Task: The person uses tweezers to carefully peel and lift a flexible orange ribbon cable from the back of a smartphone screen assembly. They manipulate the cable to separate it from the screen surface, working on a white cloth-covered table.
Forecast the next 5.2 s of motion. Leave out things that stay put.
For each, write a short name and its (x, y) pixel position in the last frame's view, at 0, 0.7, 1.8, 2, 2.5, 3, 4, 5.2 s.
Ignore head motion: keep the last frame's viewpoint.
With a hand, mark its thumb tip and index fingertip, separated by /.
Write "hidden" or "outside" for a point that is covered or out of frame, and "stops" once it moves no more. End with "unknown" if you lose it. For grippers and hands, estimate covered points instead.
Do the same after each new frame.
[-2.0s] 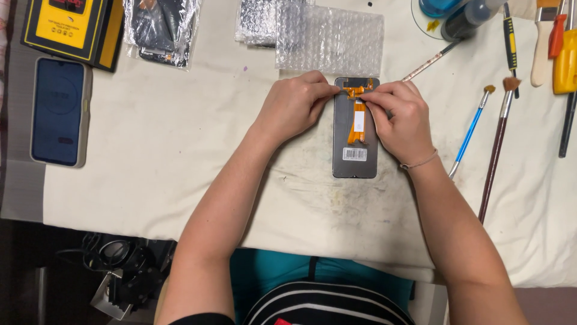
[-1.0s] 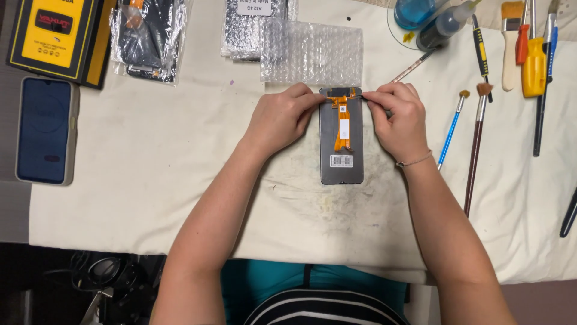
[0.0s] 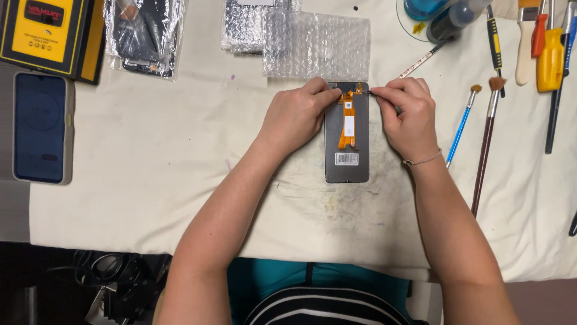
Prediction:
phone screen assembly with orange ribbon cable: (347, 132) (347, 132) (347, 132) (349, 136) (349, 138) (348, 134) (351, 147) (349, 145)
small brush with patterned pink handle: (420, 61) (420, 61) (420, 61) (420, 61) (420, 61) (409, 85) (392, 101) (383, 103)
silver curved tweezers: hidden hidden hidden (336, 86) (265, 127) stops
black tweezers: (395, 107) (396, 109) (395, 109) (431, 111) (518, 118) stops
left hand: (326, 99)/(339, 95) (324, 99)/(337, 95) (327, 103)/(341, 95) (313, 97)/(329, 84) (335, 134)/(337, 106) (334, 130)/(338, 97) (340, 155)/(341, 118) (340, 155)/(341, 116)
right hand: (381, 93)/(373, 90) (382, 96)/(374, 91) (379, 95)/(373, 89) (453, 82)/(449, 63) (461, 73)/(460, 49) (414, 81)/(415, 82) (359, 99)/(355, 94) (354, 105)/(348, 103)

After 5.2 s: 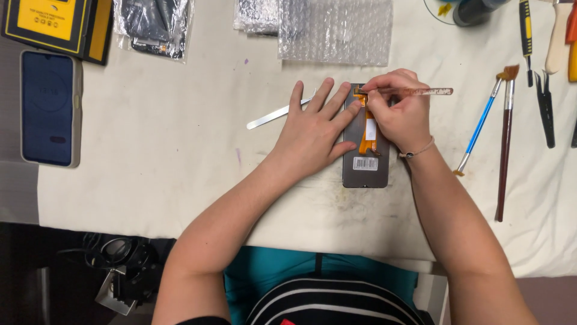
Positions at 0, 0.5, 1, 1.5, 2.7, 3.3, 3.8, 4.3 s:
small brush with patterned pink handle: (404, 91) (406, 88) (408, 89) (416, 87) (432, 88) (437, 86) (431, 90) (422, 89)
right hand: (372, 93)/(365, 91) (375, 91)/(368, 85) (376, 91)/(370, 89) (383, 91)/(377, 87) (402, 88)/(390, 87) (405, 88)/(395, 90) (399, 91)/(389, 94) (391, 90)/(381, 94)

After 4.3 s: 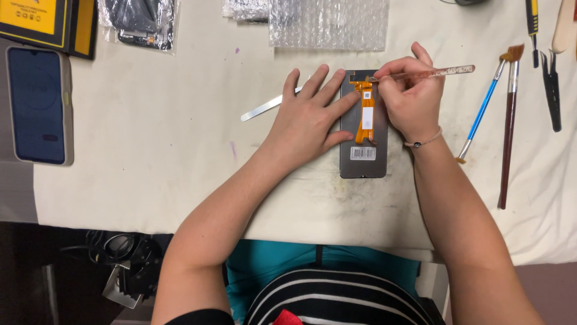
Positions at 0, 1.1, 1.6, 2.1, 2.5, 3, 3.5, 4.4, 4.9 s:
small brush with patterned pink handle: (420, 74) (408, 76) (412, 79) (412, 79) (412, 79) (416, 78) (422, 75) stops
left hand: (351, 139)/(357, 94) (350, 140)/(355, 97) (351, 139)/(356, 96) (349, 139)/(350, 99) (349, 140)/(345, 102) (351, 140)/(353, 86) (352, 137)/(353, 85) (350, 173)/(362, 121) (351, 174)/(357, 124)
right hand: (388, 76)/(378, 81) (377, 77)/(366, 76) (378, 83)/(367, 82) (380, 88)/(366, 88) (380, 89)/(366, 89) (383, 89)/(369, 89) (389, 77)/(378, 80) (392, 84)/(381, 88) (391, 86)/(380, 92)

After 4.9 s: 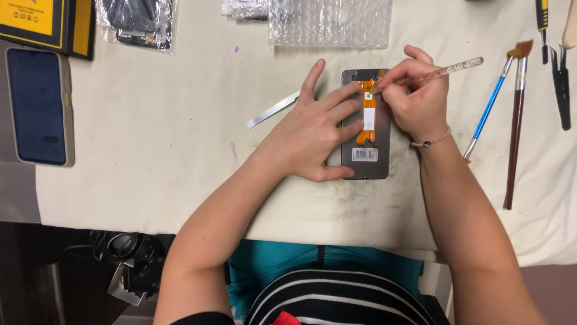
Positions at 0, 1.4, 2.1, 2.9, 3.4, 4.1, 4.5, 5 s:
small brush with patterned pink handle: (428, 76) (421, 95) (424, 98) (427, 99) (423, 99) (422, 109) (420, 119) (420, 126)
left hand: (353, 175)/(358, 124) (366, 184)/(368, 149) (369, 175)/(375, 147) (392, 193)/(373, 156) (394, 220)/(370, 161) (397, 219)/(371, 161) stops
right hand: (394, 84)/(383, 90) (384, 96)/(377, 101) (387, 104)/(379, 106) (393, 108)/(383, 115) (390, 111)/(380, 113) (387, 118)/(379, 119) (384, 125)/(376, 123) (386, 134)/(378, 137)

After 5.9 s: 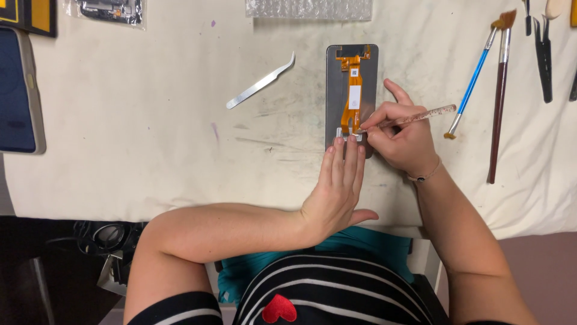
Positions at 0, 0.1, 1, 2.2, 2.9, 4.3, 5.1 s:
phone screen assembly with orange ribbon cable: (351, 101) (352, 101) (352, 104) (351, 104) (351, 104) (351, 104) (293, 125)
small brush with patterned pink handle: (406, 120) (407, 120) (405, 108) (401, 114) (394, 122) (398, 115) (376, 134)
left hand: (379, 217)/(362, 148) (380, 216)/(362, 148) (378, 220)/(362, 148) (381, 215)/(362, 150) (380, 218)/(361, 150) (381, 214)/(362, 150) (314, 184)/(275, 149)
right hand: (370, 130)/(362, 129) (371, 128)/(363, 128) (371, 112)/(364, 108) (367, 121)/(360, 115) (361, 131)/(353, 130) (360, 110)/(356, 111) (344, 127)/(346, 114)

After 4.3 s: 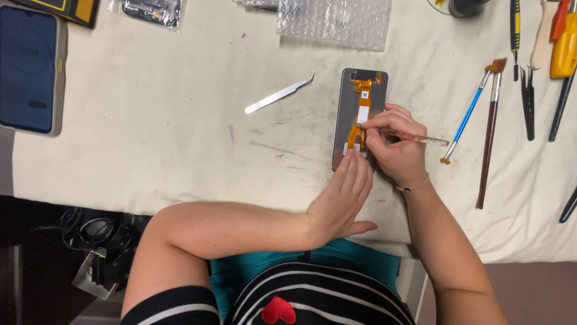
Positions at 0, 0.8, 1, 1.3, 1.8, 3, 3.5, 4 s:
phone screen assembly with orange ribbon cable: (360, 121) (307, 133) (309, 135) (306, 138) (305, 135) (305, 132) stops
small brush with patterned pink handle: (402, 135) (382, 149) (388, 146) (453, 126) (431, 108) (396, 113) (403, 111) (404, 110)
left hand: (379, 227)/(366, 164) (321, 190)/(288, 153) (329, 182)/(305, 128) (369, 169)/(370, 117) (368, 192)/(364, 129) (348, 179)/(356, 127) (338, 151)/(351, 119) (338, 152)/(351, 121)
right hand: (368, 127)/(364, 128) (353, 140)/(356, 128) (363, 133)/(362, 123) (437, 107)/(447, 89) (401, 98)/(397, 87) (367, 109)/(362, 106) (372, 105)/(367, 102) (375, 108)/(368, 106)

